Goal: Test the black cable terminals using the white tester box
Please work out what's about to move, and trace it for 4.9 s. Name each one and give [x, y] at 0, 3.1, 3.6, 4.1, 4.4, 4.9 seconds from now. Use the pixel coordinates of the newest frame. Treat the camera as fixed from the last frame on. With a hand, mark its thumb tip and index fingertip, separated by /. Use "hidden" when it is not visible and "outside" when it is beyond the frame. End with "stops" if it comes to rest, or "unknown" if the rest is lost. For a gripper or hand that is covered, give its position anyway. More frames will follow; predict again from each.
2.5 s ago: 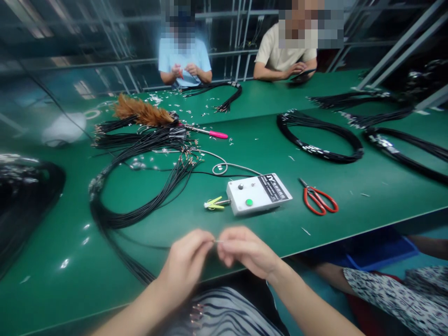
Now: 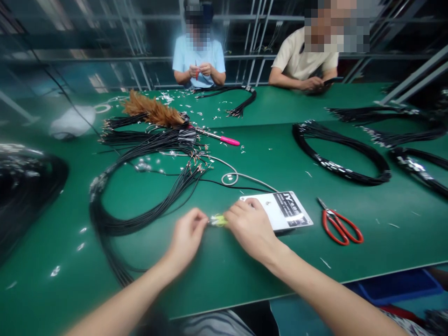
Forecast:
thin black cable: hidden hidden hidden [130, 249] [139, 254] [144, 256]

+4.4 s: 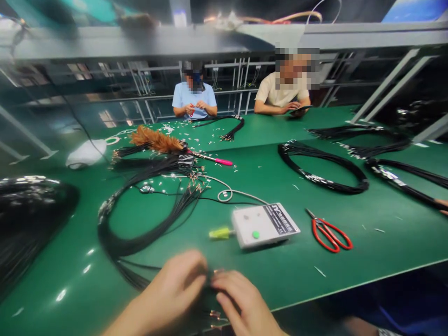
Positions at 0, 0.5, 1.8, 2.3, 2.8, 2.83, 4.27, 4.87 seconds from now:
thin black cable: [143, 266] [149, 267] [152, 262] [150, 263] [150, 264] [149, 264] [211, 260] [149, 270]
left hand: [201, 275]/[205, 278] [213, 262]/[217, 274] [212, 257]/[214, 266] [207, 252]/[209, 257] [207, 251]/[207, 253] [206, 251]/[207, 252] unknown
right hand: [221, 296]/[211, 287] [227, 251]/[223, 262] [220, 248]/[219, 254] [211, 249]/[212, 252] [208, 244]/[206, 249] [208, 244]/[206, 250] [213, 261]/[216, 269] [218, 244]/[219, 245]

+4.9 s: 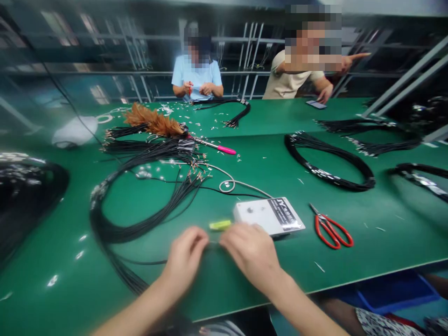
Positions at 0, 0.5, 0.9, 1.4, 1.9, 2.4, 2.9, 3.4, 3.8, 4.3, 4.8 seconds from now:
thin black cable: [146, 262] [148, 256] [150, 255] [151, 255] [150, 254] [149, 258] [134, 274] [154, 245] hidden hidden hidden
thin black cable: hidden hidden hidden hidden hidden hidden hidden hidden [134, 289] [141, 264] [138, 264]
left hand: [207, 238]/[208, 245] [207, 224]/[206, 232] [207, 223]/[206, 230] [206, 224]/[205, 230] [207, 224]/[207, 230] [207, 224]/[207, 230] [192, 215]/[190, 220] [192, 219]/[192, 218] [185, 332]/outside [208, 278]/[212, 284] [206, 259]/[208, 265]
right hand: [220, 238]/[221, 239] [226, 224]/[227, 228] [227, 222]/[227, 228] [225, 224]/[225, 226] [224, 225]/[224, 225] [267, 247]/[262, 245] [259, 254]/[255, 252] [246, 268]/[239, 263] [242, 272]/[236, 270] [224, 274]/[220, 280] [214, 261]/[213, 258]

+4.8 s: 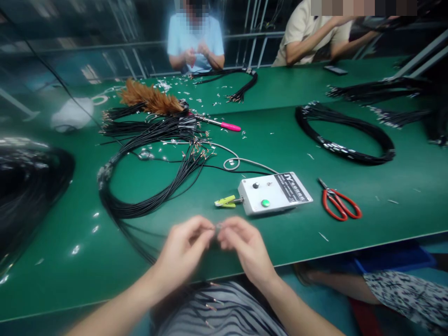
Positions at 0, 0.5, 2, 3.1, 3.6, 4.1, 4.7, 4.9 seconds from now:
thin black cable: [148, 234] [147, 231] [144, 230] [150, 236] [215, 223] [155, 235] [156, 229] [158, 229]
left hand: [213, 230]/[215, 236] [212, 226]/[212, 231] [209, 220]/[207, 212] [212, 218]/[211, 219] unknown
right hand: [221, 232]/[220, 230] [213, 224]/[215, 226] [203, 219]/[203, 221] [209, 218]/[211, 226] [223, 222]/[221, 228] [215, 221]/[220, 227] [231, 202]/[230, 200] [234, 199]/[233, 204]

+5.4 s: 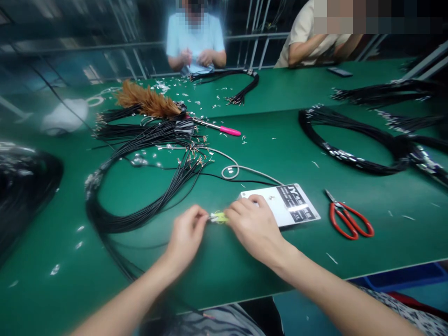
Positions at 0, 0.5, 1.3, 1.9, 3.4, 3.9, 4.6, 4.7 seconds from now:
thin black cable: [146, 246] [145, 247] [144, 249] [130, 259] hidden hidden hidden hidden
left hand: [208, 215]/[209, 221] [208, 216]/[209, 223] [209, 216]/[209, 222] [193, 213]/[192, 207] [206, 265]/[211, 274] [206, 259]/[210, 266] [205, 260]/[209, 267] [205, 262]/[209, 269]
right hand: [231, 213]/[231, 220] [230, 214]/[231, 219] [287, 239]/[279, 232] [265, 256]/[257, 249] [210, 266]/[212, 271] [214, 258]/[211, 258] stops

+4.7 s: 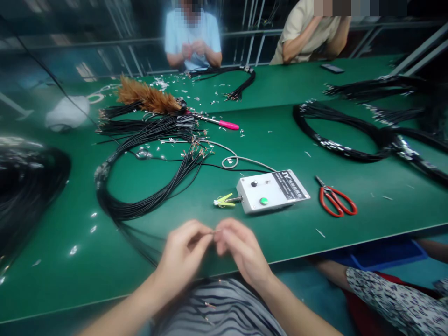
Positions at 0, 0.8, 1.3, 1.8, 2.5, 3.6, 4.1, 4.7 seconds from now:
thin black cable: [147, 235] [146, 236] [146, 235] [145, 235] [150, 234] [153, 231] [154, 226] [157, 225]
left hand: [212, 234]/[216, 241] [212, 234]/[214, 239] [211, 230]/[210, 239] [209, 226]/[208, 235] [216, 225]/[217, 228] [208, 212]/[213, 219] [210, 204]/[213, 210] [212, 204]/[215, 209]
right hand: [222, 230]/[218, 231] [222, 223]/[216, 226] [214, 224]/[214, 229] [212, 226]/[213, 224] [213, 226]/[215, 233] [229, 207]/[226, 198] [232, 196]/[232, 203] [248, 204]/[247, 196]

